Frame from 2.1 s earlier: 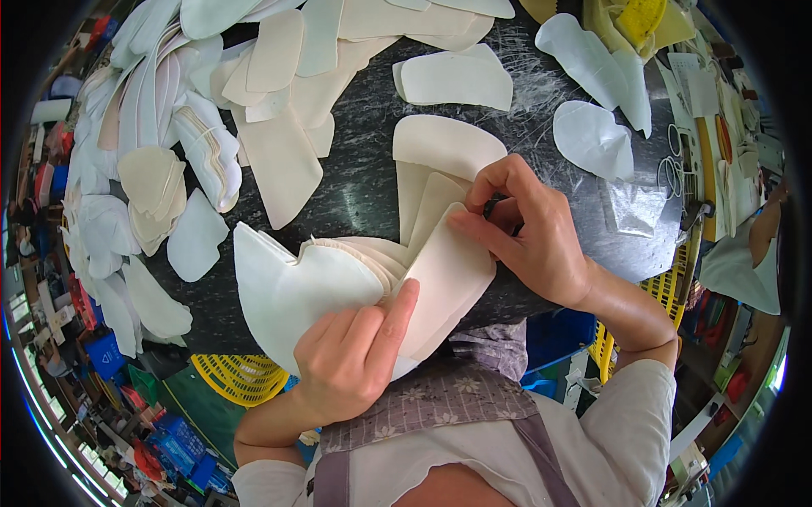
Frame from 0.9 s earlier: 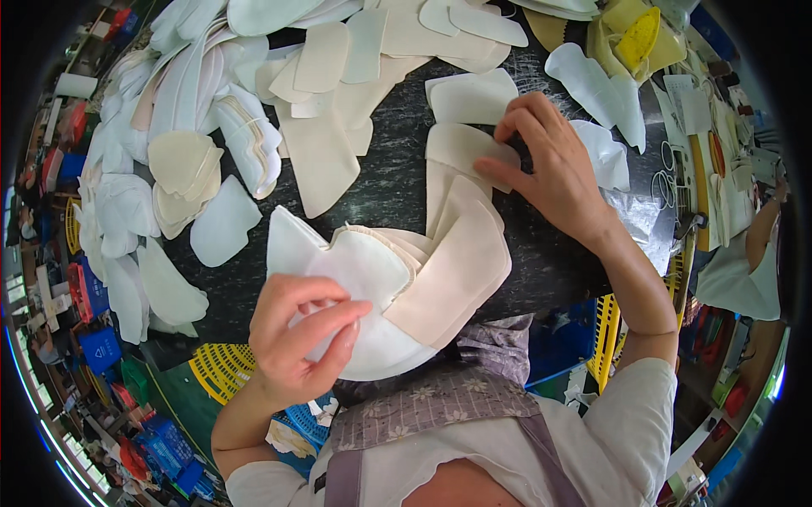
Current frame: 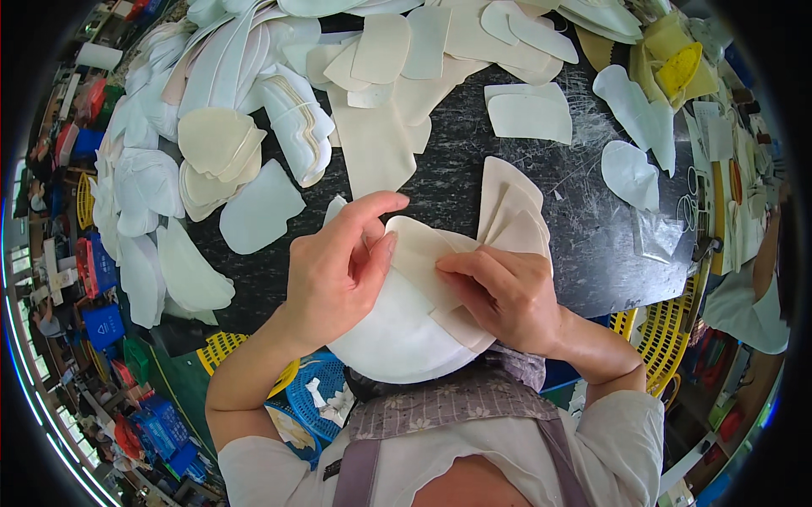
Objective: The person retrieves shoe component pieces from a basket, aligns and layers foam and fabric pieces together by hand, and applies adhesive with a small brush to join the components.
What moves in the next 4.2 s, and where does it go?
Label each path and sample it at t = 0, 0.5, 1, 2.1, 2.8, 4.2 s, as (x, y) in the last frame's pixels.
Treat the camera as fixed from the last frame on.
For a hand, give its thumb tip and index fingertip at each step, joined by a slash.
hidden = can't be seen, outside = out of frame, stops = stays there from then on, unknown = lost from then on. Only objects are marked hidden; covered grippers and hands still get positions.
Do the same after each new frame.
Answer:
white layered shoe upper: (393, 323) (401, 327) (689, 241) (710, 216) stops
white layered shoe upper: hidden outside outside (392, 286) (389, 300) (360, 272)
long beige fabric strip: hidden hidden hidden hidden (495, 132) (459, 292)
left hand: (384, 239)/(398, 200) (351, 259)/(371, 228) (407, 141)/(408, 71) (378, 348)/(400, 330) (461, 148)/(490, 128) (406, 323)/(424, 303)
right hand: (449, 284)/(449, 269) (474, 359)/(439, 322) (668, 283)/(695, 249) (412, 153)/(435, 126) (504, 188)/(494, 149) (487, 322)/(463, 300)

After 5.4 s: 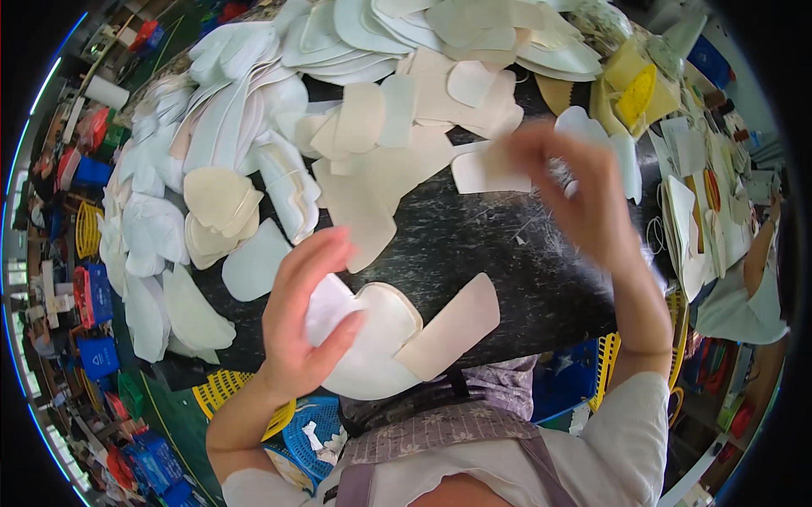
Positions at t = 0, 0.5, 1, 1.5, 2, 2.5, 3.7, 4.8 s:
white layered shoe upper: (368, 345) (361, 357) (370, 361) (371, 352) (371, 352) (371, 352) hidden hidden
long beige fabric strip: (450, 327) (472, 295) (464, 307) (462, 327) (462, 327) (462, 327) hidden hidden
rounded beige fabric patch: (501, 158) (396, 314) (371, 296) (396, 314) (396, 314) (396, 314) hidden hidden
bunch of beige fabric pieces: (476, 19) (476, 19) (476, 19) (476, 19) outside (476, 5) (464, 4) (464, 4)
U-shaped white upper with beige center: hidden hidden hidden hidden outside (548, 2) hidden (458, 254)
left hand: (355, 310)/(344, 244) (359, 302)/(370, 260) (347, 303)/(367, 283) (384, 191)/(420, 147) outside (452, 5)/outside (624, 370)/(702, 400) (468, 317)/(498, 275)
right hand: (512, 173)/(498, 138) (424, 340)/(408, 323) (406, 355)/(387, 329) (620, 236)/(627, 206) (530, 24)/(526, 5) (566, 43)/(551, 17) (672, 303)/(706, 256) (598, 66)/(595, 59)

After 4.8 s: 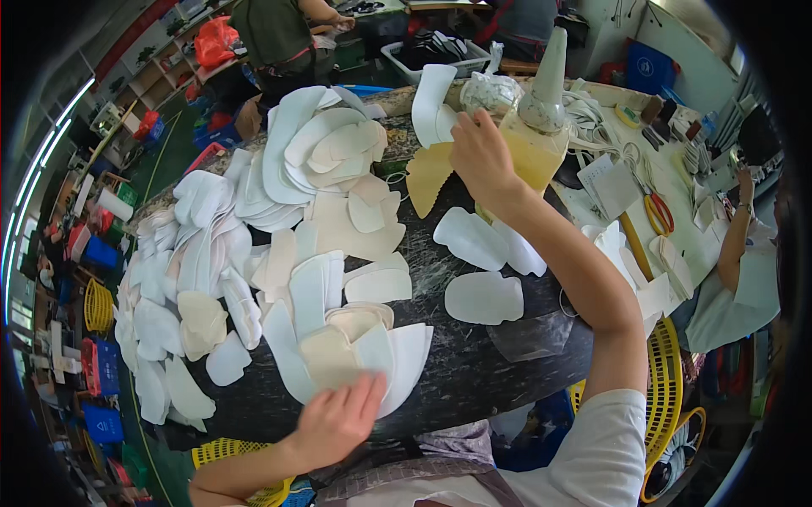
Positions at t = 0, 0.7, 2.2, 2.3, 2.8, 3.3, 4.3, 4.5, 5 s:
yellow glue brush: hidden (555, 172) (502, 337) (569, 240) (532, 241) (434, 348) (561, 220) (528, 185) (471, 332)
U-shaped white upper with beige center: (336, 357) (365, 372) (353, 331) (247, 259) (191, 266) stops
U-shaped white upper with beige center: hidden hidden (341, 412) (341, 412) (369, 375) (366, 361) (206, 304) (129, 265) (153, 271)
U-shaped white upper with beige center: hidden hidden hidden hidden hidden hidden (355, 375) (355, 375) (386, 357)
left hand: (349, 400)/(363, 370) (339, 357)/(340, 321) (282, 337)/(278, 310) (192, 276)/(182, 254) (380, 381)/(397, 346) (353, 349)/(372, 317) (185, 312)/(152, 284) (123, 278)/(102, 262) (380, 374)/(394, 338)
right hand: (474, 159)/(472, 152) (549, 169)/(547, 174) (506, 321)/(507, 324) (567, 231)/(563, 235) (539, 220)/(534, 238) (410, 365)/(421, 352) (557, 211)/(557, 213) (520, 181)/(530, 181) (468, 307)/(467, 314)

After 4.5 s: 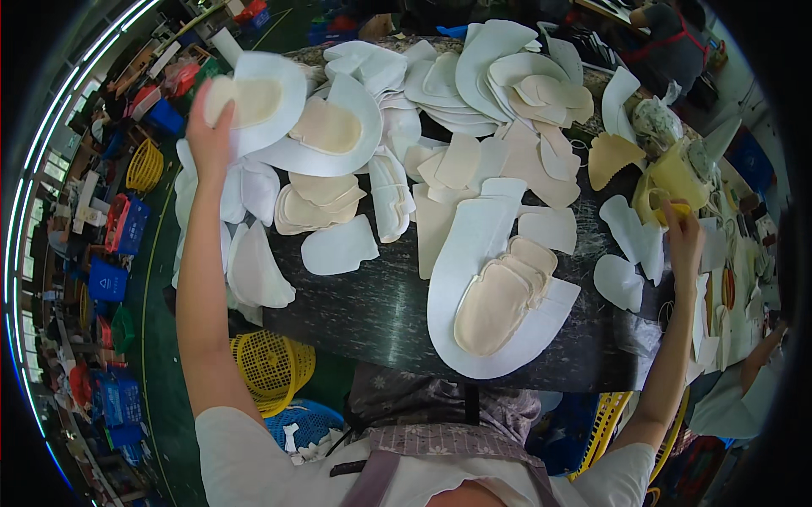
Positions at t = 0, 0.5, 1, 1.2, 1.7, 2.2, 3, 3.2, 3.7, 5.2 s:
yellow glue brush: (672, 212) (623, 305) (512, 355) (547, 379) (576, 374) (685, 211) (527, 347) (577, 340) (684, 293) (560, 343)
U-shaped white upper with beige center: (247, 101) (274, 117) stops
U-shaped white upper with beige center: (492, 308) (525, 302) (521, 300) (520, 305) (534, 308) (423, 65) (393, 65) stops
U-shaped white upper with beige center: hidden hidden hidden hidden hidden (520, 304) (522, 295) (518, 297) (433, 187) (243, 181)
left hand: (237, 110)/(217, 84) (512, 316)/(545, 286) (510, 290)/(539, 259) (512, 289)/(542, 256) (507, 286)/(546, 265) (426, 91)/(439, 65) (522, 280)/(534, 258) (519, 277)/(532, 256) (369, 166)/(360, 124) (515, 258)/(530, 233)
right hand: (671, 206)/(673, 209) (636, 282)/(623, 289) (503, 372)/(525, 355) (522, 388)/(541, 373) (569, 375)/(580, 364) (679, 194)/(680, 207) (515, 361)/(535, 348) (561, 350)/(573, 343) (685, 285)/(676, 282) (549, 346)/(565, 339)

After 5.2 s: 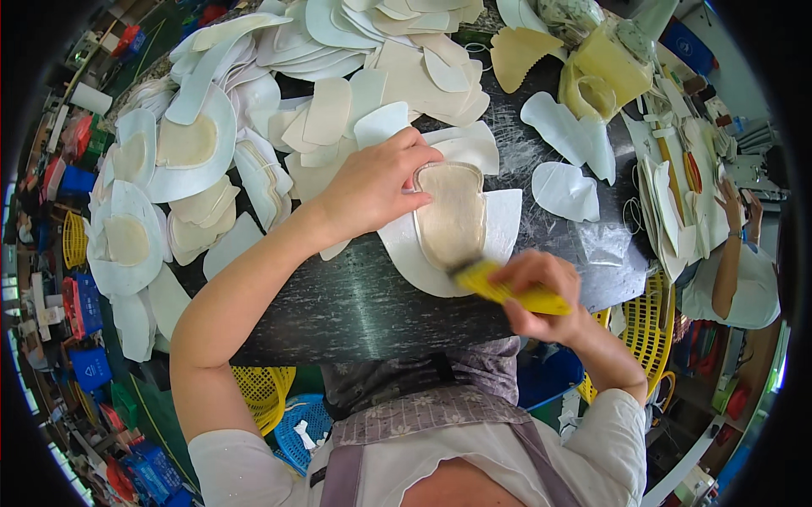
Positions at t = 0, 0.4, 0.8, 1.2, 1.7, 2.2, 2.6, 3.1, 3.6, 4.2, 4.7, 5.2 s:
yellow glue brush: (510, 288) (623, 208) (626, 81) (610, 71) stops
U-shaped white upper with beige center: (449, 218) (450, 241) (351, 317) (359, 313) (359, 313) (359, 313) (359, 313) (359, 313) (359, 313) (359, 313) (363, 287) (370, 265)
thin crescent toe reinforcement piece: hidden hidden hidden (158, 317) (182, 314) (191, 343) (288, 327) (296, 283) (525, 244) (377, 337) (367, 335) (378, 318)
left hand: (425, 200)/(435, 164) (399, 244)/(419, 225) (338, 282)/(339, 262) (230, 325)/(217, 310) (206, 324)/(203, 317) (215, 379)/(196, 334) (293, 348)/(259, 297) (212, 265)/(211, 247) (191, 342)/(171, 324) (323, 339)/(291, 296) (320, 335)/(318, 315) (183, 233)/(177, 218)
right hand: (498, 296)/(515, 282) (649, 190)/(634, 189) (625, 72)/(631, 71) (484, 203)/(462, 164) (255, 335)/(233, 325) (226, 362)/(207, 344) (319, 326)/(308, 313) (396, 315)/(403, 328) (501, 256)/(487, 235) (428, 307)/(412, 275) (421, 354)/(377, 343) (417, 340)/(388, 329)

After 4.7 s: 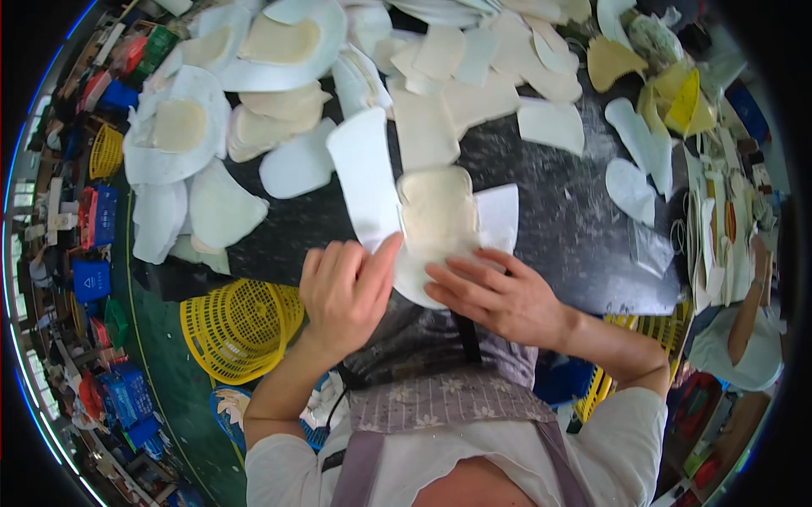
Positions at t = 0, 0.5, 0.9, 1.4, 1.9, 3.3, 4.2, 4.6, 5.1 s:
U-shaped white upper with beige center: (439, 222) (445, 206) (430, 201) stops
thin crescent toe reinforcement piece: (425, 276) (438, 263) (463, 256) (463, 256) (463, 256) (463, 256) hidden hidden hidden
white winged foam lining piece: hidden (133, 227) (125, 232) (96, 252) (529, 204) (480, 309) (472, 204) (451, 202) (446, 208)
left hand: (374, 266)/(384, 239) (257, 122)/(257, 105) (176, 246)/(158, 228) (119, 299)/(104, 285) (502, 285)/(491, 232) (389, 339)/(395, 309) (406, 231)/(392, 227) (406, 222)/(395, 215) (417, 252)/(416, 229)
right hand: (472, 311)/(436, 286) (474, 294)/(450, 274) (437, 203)/(410, 179) (438, 263)/(412, 244) (552, 213)/(543, 203) (518, 373)/(474, 301) (496, 212)/(501, 162) (486, 234)/(472, 191) (447, 192)/(440, 167)

